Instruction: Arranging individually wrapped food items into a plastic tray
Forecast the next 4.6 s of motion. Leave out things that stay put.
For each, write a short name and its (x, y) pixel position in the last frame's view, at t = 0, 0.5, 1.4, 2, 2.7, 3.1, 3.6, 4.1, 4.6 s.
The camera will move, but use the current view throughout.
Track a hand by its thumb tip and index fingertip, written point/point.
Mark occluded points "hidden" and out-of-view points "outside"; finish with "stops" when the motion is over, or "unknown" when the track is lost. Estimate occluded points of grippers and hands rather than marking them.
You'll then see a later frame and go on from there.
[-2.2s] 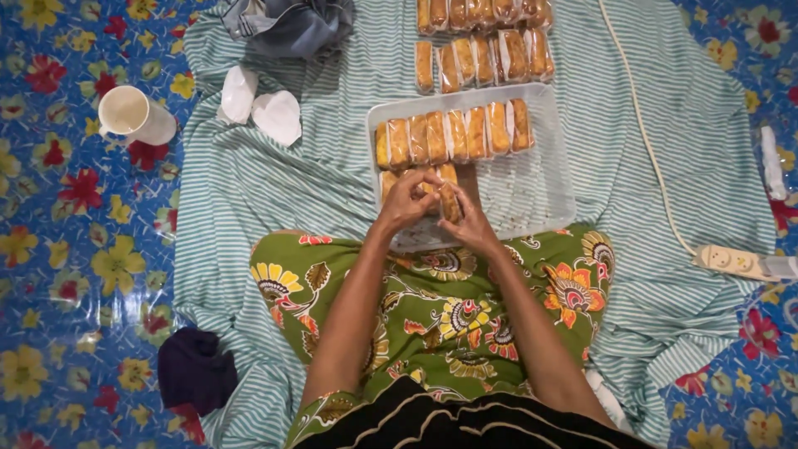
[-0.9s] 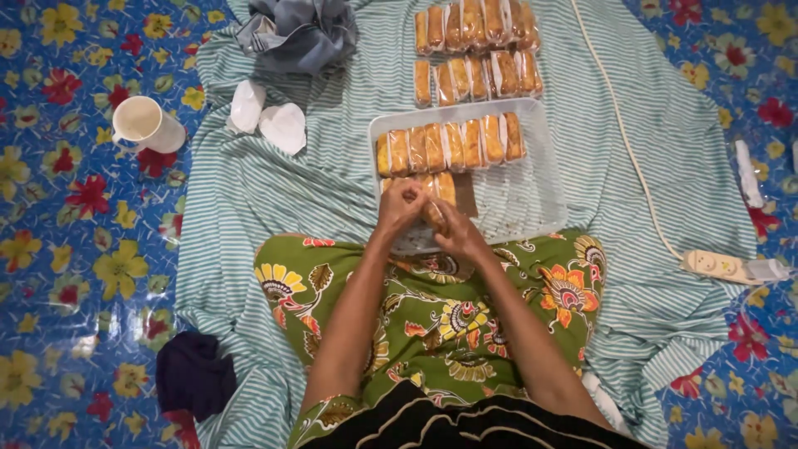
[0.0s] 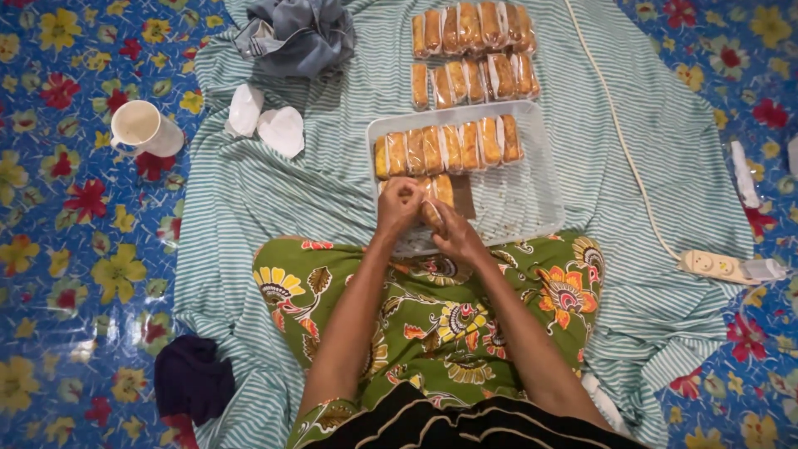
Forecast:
left hand: (424, 193)/(418, 194) (426, 188)/(420, 189) (432, 194)/(433, 191) (433, 197)/(433, 193) (424, 204)/(440, 187) (430, 198)/(435, 191) (430, 196)/(434, 188) (421, 187)/(423, 182) (429, 194)/(430, 192)
right hand: (434, 242)/(429, 202) (433, 240)/(430, 197) (434, 239)/(444, 195) stops

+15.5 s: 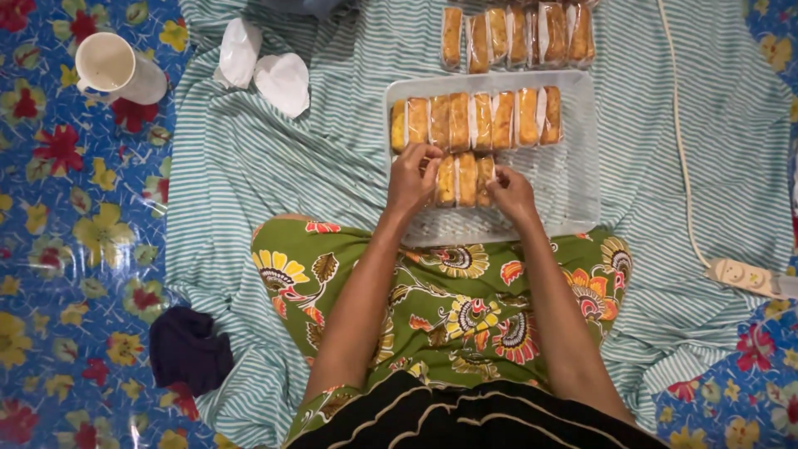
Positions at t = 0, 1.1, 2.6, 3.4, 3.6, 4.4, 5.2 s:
plastic-wrapped golden cake bar: (551, 32) (551, 32) (552, 24) (510, 72) (468, 153) (468, 198) (467, 196)
left hand: (438, 160)/(439, 154) (448, 172)/(448, 164) (454, 174)/(453, 176) (460, 166)/(457, 158) (457, 158)/(452, 152) (467, 203)/(457, 196) (455, 180)/(459, 170)
right hand: (488, 184)/(491, 169) (490, 183)/(504, 155) (530, 53)/(566, 37) (507, 98)/(519, 77) (467, 181)/(480, 152) (453, 232)/(465, 194) (442, 230)/(459, 185)

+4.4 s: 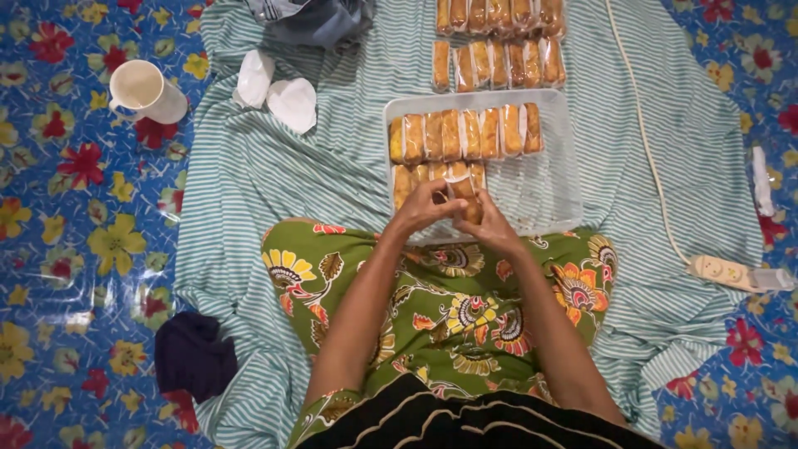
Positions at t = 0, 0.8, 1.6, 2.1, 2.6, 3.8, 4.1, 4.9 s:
left hand: (465, 205)/(455, 199) (453, 184)/(456, 175) (450, 185)/(449, 180) (437, 191)/(449, 184) (432, 188)/(448, 172) (440, 184)/(448, 180) (446, 188)/(448, 172) (442, 173)/(442, 171)
right hand: (453, 232)/(462, 197) (442, 233)/(456, 192) (444, 236)/(456, 194) (447, 237)/(456, 194) (444, 237)/(454, 196) (447, 239)/(450, 197) stops

